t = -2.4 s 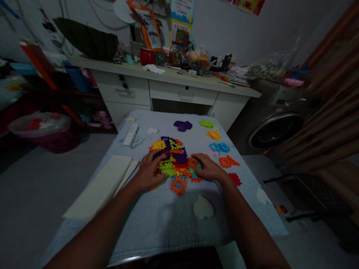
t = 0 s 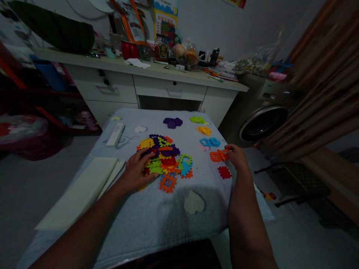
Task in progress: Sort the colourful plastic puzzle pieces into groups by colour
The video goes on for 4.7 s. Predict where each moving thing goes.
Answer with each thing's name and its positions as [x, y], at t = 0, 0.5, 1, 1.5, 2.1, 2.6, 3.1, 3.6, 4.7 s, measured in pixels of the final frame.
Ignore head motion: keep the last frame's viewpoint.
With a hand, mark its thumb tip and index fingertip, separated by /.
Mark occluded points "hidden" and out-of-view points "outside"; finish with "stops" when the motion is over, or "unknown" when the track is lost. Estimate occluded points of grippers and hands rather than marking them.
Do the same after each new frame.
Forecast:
green puzzle frame: [186, 161] [186, 161] [186, 161] [185, 157] [189, 147] [194, 126] [197, 118] stops
right hand: [228, 153]/[224, 148] [226, 153]/[225, 150] [193, 158]/[192, 154] [190, 157]/[186, 152] [193, 148]/[195, 146] [196, 126]/[200, 124] [198, 117]/[200, 116] [200, 119]/[202, 115] [168, 145]/[166, 142]

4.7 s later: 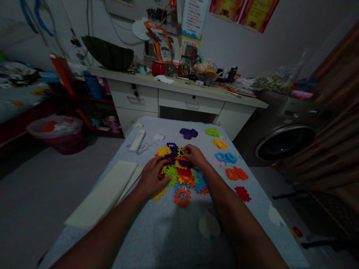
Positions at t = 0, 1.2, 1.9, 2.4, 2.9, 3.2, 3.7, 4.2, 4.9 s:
green puzzle piece: [181, 152] hidden [213, 132] [211, 132] [214, 133] [214, 133] [214, 133] hidden hidden
solid orange puzzle piece: [186, 150] [186, 150] [186, 150] [186, 150] [186, 150] [187, 152] [194, 149] [232, 166] [228, 173]

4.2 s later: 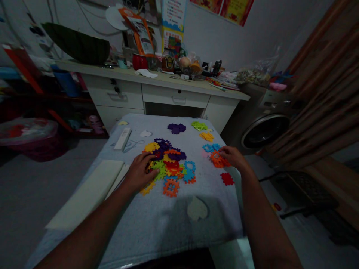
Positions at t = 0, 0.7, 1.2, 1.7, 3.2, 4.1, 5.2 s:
blue puzzle frame: [190, 166] [190, 166] [190, 166] [190, 164] [191, 166] [197, 156] [205, 146]
right hand: [220, 154]/[218, 153] [215, 158]/[213, 156] [195, 171]/[188, 164] [197, 163]/[194, 160] [193, 170]/[190, 169] [198, 160]/[195, 158] [207, 150]/[203, 144]

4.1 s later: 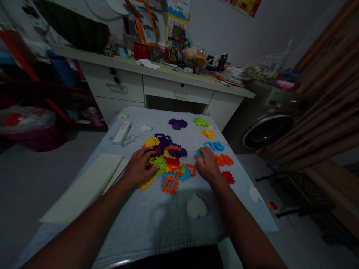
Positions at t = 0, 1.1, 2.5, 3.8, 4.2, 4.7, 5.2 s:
blue puzzle frame: [199, 154] [207, 144] [213, 146] [213, 146] [213, 146] [213, 146] hidden
orange puzzle frame: [173, 149] [173, 149] [188, 144] [221, 159] [221, 159] hidden hidden
right hand: [199, 157]/[196, 156] [209, 148]/[205, 141] [196, 150]/[194, 149] [224, 175]/[230, 173] [221, 179]/[223, 174] [189, 176]/[187, 168] [178, 170]/[174, 166]

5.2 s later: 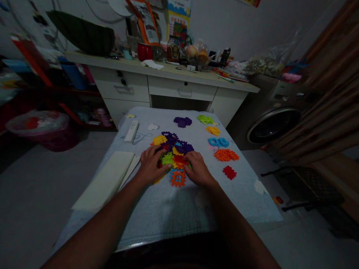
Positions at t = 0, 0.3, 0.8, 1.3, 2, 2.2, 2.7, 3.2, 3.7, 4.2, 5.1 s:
red puzzle frame: [180, 159] [181, 160] [205, 158] [234, 169] stops
red puzzle frame: hidden hidden [180, 161] [180, 161] [180, 161] [180, 161] [190, 155] [189, 159] [193, 158] [238, 168] [237, 169]
right hand: [186, 166]/[182, 161] [188, 165]/[186, 165] [211, 156]/[209, 153] [238, 166]/[235, 165] [194, 163]/[191, 159] [186, 164]/[181, 161] [195, 154]/[190, 153] [187, 164]/[187, 154] [193, 164]/[193, 150] [236, 170]/[240, 167] [195, 155]/[190, 147]

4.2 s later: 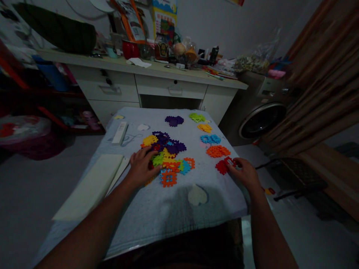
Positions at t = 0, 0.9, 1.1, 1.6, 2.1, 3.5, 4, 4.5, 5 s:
solid purple puzzle piece: [181, 147] [181, 147] [181, 147] [182, 136] [178, 123] [174, 122] [174, 122] hidden hidden
purple puzzle frame: hidden hidden [165, 137] [165, 137] [165, 137] [164, 135] [171, 129] [170, 121] [170, 120]
left hand: [160, 165]/[157, 154] [159, 164]/[156, 152] [160, 164]/[156, 151] [156, 157]/[154, 148] [157, 158]/[154, 149] [146, 144]/[146, 138] [151, 140]/[149, 136] stops
right hand: [228, 165]/[232, 161] [187, 153]/[182, 146] [185, 151]/[179, 146] [187, 136]/[185, 136] [182, 124]/[184, 123] [166, 135]/[166, 133] [175, 128]/[176, 126] [172, 121]/[172, 119] [172, 124]/[170, 120]

